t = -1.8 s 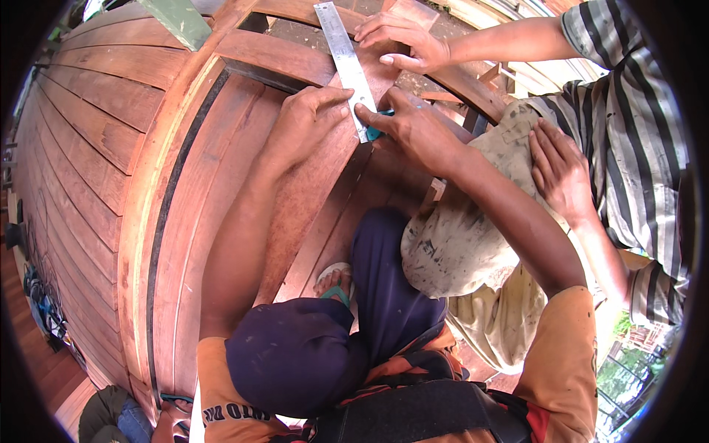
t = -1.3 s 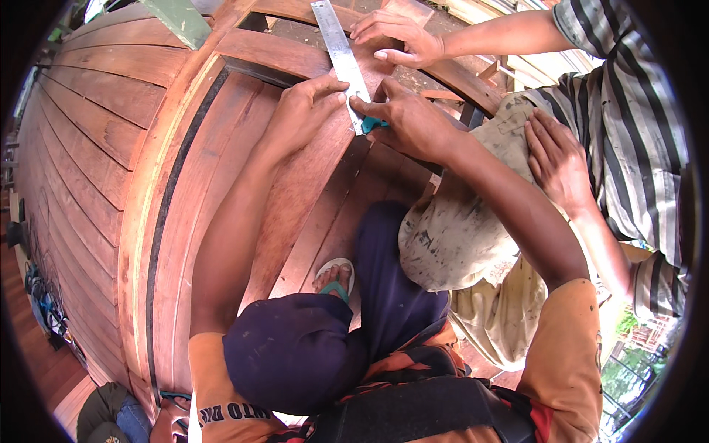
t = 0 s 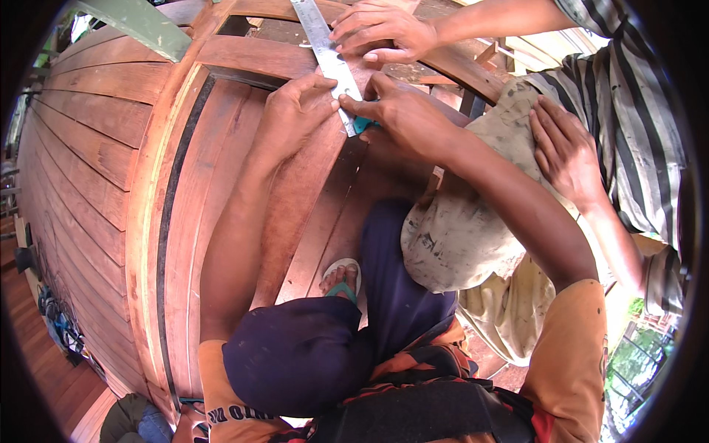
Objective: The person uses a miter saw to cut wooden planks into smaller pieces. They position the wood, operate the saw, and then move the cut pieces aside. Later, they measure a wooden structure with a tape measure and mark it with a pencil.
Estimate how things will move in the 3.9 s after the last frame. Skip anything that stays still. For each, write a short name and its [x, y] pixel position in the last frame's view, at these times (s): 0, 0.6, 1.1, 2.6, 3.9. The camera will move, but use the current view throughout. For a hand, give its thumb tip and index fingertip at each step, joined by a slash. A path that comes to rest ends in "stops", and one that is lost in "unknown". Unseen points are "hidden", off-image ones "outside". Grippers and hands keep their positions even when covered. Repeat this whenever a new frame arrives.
left hand: [338, 104]/[335, 84] [359, 142]/[333, 75] [347, 137]/[328, 84] [347, 136]/[330, 87] unknown
right hand: [367, 135]/[343, 107] [362, 132]/[341, 104] [366, 138]/[339, 105] [342, 119]/[346, 106] [328, 57]/[329, 59]

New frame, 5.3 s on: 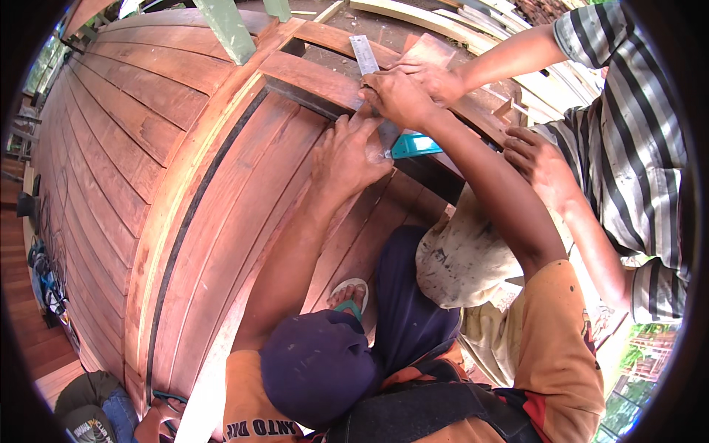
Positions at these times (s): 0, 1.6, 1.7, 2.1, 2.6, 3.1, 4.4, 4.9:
steel try square with teal handle: [385, 131] [149, 164] [146, 164] [151, 176] stops
long reddish wooden plank: [233, 321] [233, 321] [233, 321] [233, 321] [228, 377] [230, 361] outside hidden
left hand: [383, 163]/[378, 118] [222, 331]/[203, 320] [221, 333]/[203, 322] [241, 342]/[218, 329] [293, 340]/[240, 302] [259, 369]/[210, 334] outside unknown
right hand: [363, 93]/[372, 90] [177, 196]/[170, 178] [174, 197]/[168, 176] [156, 245]/[159, 242] [350, 315]/[354, 316] [385, 375]/[390, 372] outside outside

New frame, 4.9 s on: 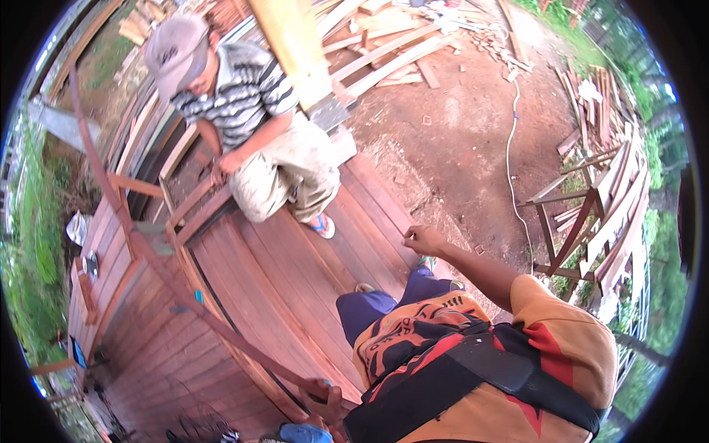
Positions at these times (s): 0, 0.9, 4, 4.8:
long reddish wooden plank: [260, 357] [276, 441] [475, 59] [470, 89]
silver and blue miter saw: hidden [444, 14] [444, 14] [433, 31]
left hand: [337, 387]/[309, 380] [422, 332]/[364, 323] [476, 48]/[466, 40] [464, 75]/[455, 70]
right hand: [403, 244]/[408, 238] [444, 197]/[445, 195] outside [477, 35]/[474, 33]

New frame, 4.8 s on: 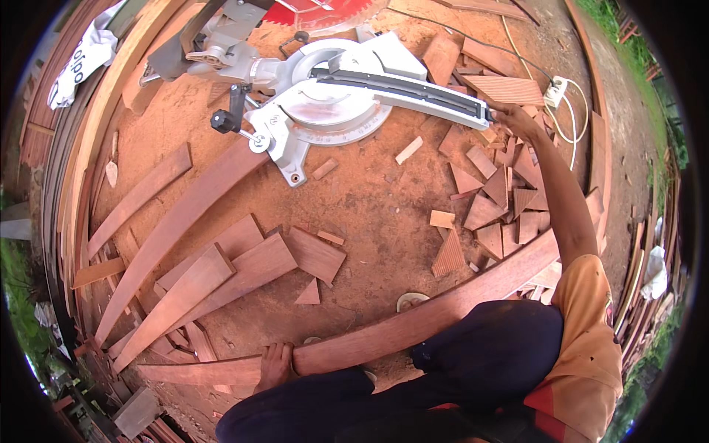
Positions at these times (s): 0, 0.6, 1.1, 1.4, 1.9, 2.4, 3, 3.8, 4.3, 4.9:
long reddish wooden plank: [360, 344] [366, 347] [376, 335] [378, 337] [381, 344] [356, 351] stops
silver and blue miter saw: [338, 84] [331, 80] [336, 79] [340, 78] [339, 85] [335, 96] [352, 78] [342, 82] [344, 82] [348, 81]
light reddish plank offcut: [177, 299] [177, 299] [177, 299] [177, 299] [177, 299] [177, 299] [191, 318] [190, 324] stops
reddish plank offcut: [241, 275] [241, 275] [241, 275] [241, 275] [241, 275] [238, 293] [241, 314] [237, 326] stops
left hand: [311, 374]/[292, 347] [328, 369]/[312, 343] [337, 365]/[318, 339] [337, 365]/[320, 338] [338, 365]/[321, 339] [326, 265]/[315, 235] [323, 311]/[315, 294] [318, 301]/[295, 255] [338, 301]/[306, 249] [328, 297]/[293, 248]
right hand: [491, 115]/[482, 102] [496, 136]/[489, 129] [475, 189]/[476, 182] [445, 222]/[449, 212] [386, 256]/[402, 242] [372, 247]/[375, 238] [364, 256]/[383, 246] [335, 257]/[351, 244] [329, 260]/[346, 245] [317, 261]/[331, 242]

